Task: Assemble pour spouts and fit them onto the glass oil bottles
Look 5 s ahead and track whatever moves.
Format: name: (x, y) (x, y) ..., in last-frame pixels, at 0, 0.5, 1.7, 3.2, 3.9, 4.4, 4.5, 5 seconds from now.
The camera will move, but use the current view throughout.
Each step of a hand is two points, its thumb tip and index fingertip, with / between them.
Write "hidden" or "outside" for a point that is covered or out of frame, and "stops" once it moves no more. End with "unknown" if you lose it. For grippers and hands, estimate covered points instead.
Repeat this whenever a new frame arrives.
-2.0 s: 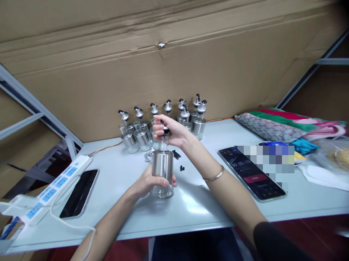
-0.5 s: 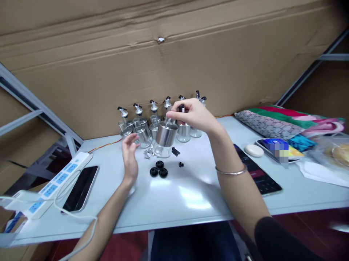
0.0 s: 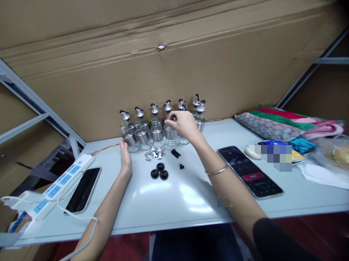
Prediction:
silver pour spout body: (173, 117) (173, 120) (173, 119) (159, 155) (156, 157) (153, 158) (154, 162) (159, 166)
black spout lever: hidden hidden hidden (163, 152) (160, 154) (159, 154) (160, 158) (164, 163)
left hand: (125, 143)/(120, 138) (127, 143)/(121, 138) (151, 149)/(139, 134) (161, 159)/(161, 152) (159, 156)/(158, 155) (159, 157)/(157, 155) (161, 159)/(159, 158) (165, 162)/(163, 165)
right hand: (165, 121)/(168, 121) (167, 124)/(168, 122) (158, 116)/(166, 121) (162, 155)/(160, 154) (162, 156)/(167, 160) (161, 155)/(165, 158) (158, 160)/(166, 160) (155, 166)/(171, 167)

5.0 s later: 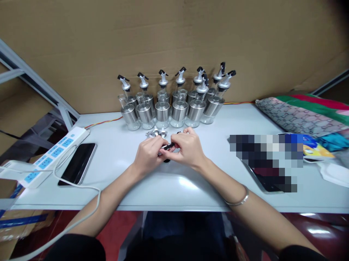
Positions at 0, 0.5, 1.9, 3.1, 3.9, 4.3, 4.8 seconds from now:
black spout lever: (169, 146) (169, 145) (189, 132) hidden (186, 133) stops
right hand: (159, 149)/(176, 151) (160, 147)/(170, 149) (193, 131)/(193, 133) (169, 141)/(172, 148) (167, 138)/(174, 148) (167, 140)/(175, 150) (171, 142)/(175, 148)

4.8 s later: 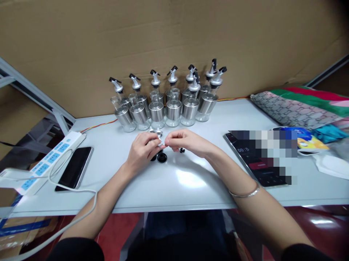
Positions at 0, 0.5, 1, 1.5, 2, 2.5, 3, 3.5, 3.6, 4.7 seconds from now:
silver pour spout body: (161, 145) (161, 146) (161, 146) (161, 146) (161, 146) (161, 146) (161, 146) (161, 146) (161, 146) (160, 138)
small black spout cap: hidden (182, 140) (181, 145) (180, 149) (180, 149) (181, 151) (184, 152) (182, 150) (182, 150) hidden
left hand: (162, 146)/(161, 144) (165, 147)/(161, 145) (165, 147)/(161, 144) (165, 147)/(162, 145) (165, 148)/(162, 145) (165, 147)/(162, 145) (165, 147)/(162, 145) (165, 148)/(162, 145) (165, 148)/(161, 145) (156, 142)/(157, 138)
right hand: (164, 142)/(169, 149) (184, 136)/(182, 140) (181, 146)/(184, 149) (179, 148)/(182, 151) (178, 149)/(181, 151) (180, 151)/(181, 152) (181, 151)/(183, 150) (185, 151)/(184, 149) (184, 151)/(184, 149) (163, 136)/(168, 138)

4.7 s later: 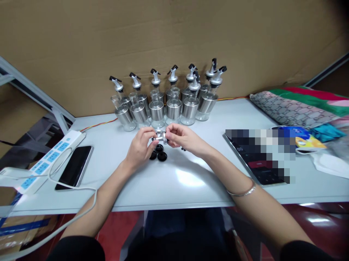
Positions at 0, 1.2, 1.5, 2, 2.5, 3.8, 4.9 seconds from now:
silver pour spout body: (160, 136) (160, 139) (161, 140) (166, 145) (165, 145) (161, 147) (159, 145)
left hand: (157, 141)/(158, 137) (167, 145)/(165, 133) (166, 146)/(167, 132) (170, 149)/(171, 139) (170, 150)/(170, 136) (169, 153)/(168, 140) (167, 154)/(166, 140)
right hand: (163, 134)/(169, 136) (163, 139)/(164, 137) (165, 139)/(163, 138) (167, 148)/(170, 142) (166, 142)/(170, 143) (167, 149)/(172, 147) (169, 150)/(165, 143)

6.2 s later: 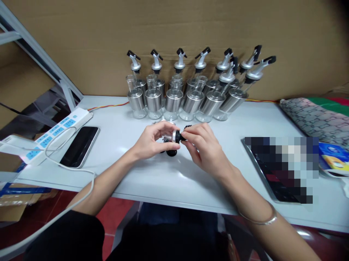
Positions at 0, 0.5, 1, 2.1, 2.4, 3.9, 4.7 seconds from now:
silver pour spout body: (171, 137) (174, 140) (174, 143) (169, 145) (169, 142) stops
left hand: (182, 149)/(178, 133) (179, 145)/(185, 135) (178, 148)/(183, 139) (180, 151)/(171, 143) (179, 148)/(173, 140) stops
right hand: (185, 141)/(176, 139) (182, 138)/(181, 138) (180, 143)/(183, 139) (181, 145)/(181, 149) (183, 145)/(181, 148) (189, 138)/(183, 138) (179, 144)/(182, 141)

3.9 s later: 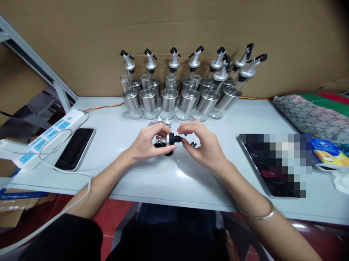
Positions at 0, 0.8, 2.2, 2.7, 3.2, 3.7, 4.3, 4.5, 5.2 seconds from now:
silver pour spout body: (164, 140) (164, 141) (156, 128) (158, 128) (161, 128) (162, 128) (157, 126) stops
left hand: (176, 148)/(170, 137) (174, 148)/(171, 139) (158, 131)/(161, 126) (158, 134)/(162, 126) (157, 134)/(159, 136) (161, 135)/(163, 135) (153, 124)/(152, 122) (157, 128)/(150, 117) (158, 122)/(150, 126)
right hand: (184, 137)/(178, 137) (175, 144)/(178, 141) (184, 139)/(179, 135) (184, 148)/(175, 145) (177, 151)/(169, 144) (176, 153)/(168, 145) (178, 141)/(174, 136) (180, 139)/(176, 134) (183, 136)/(182, 134)

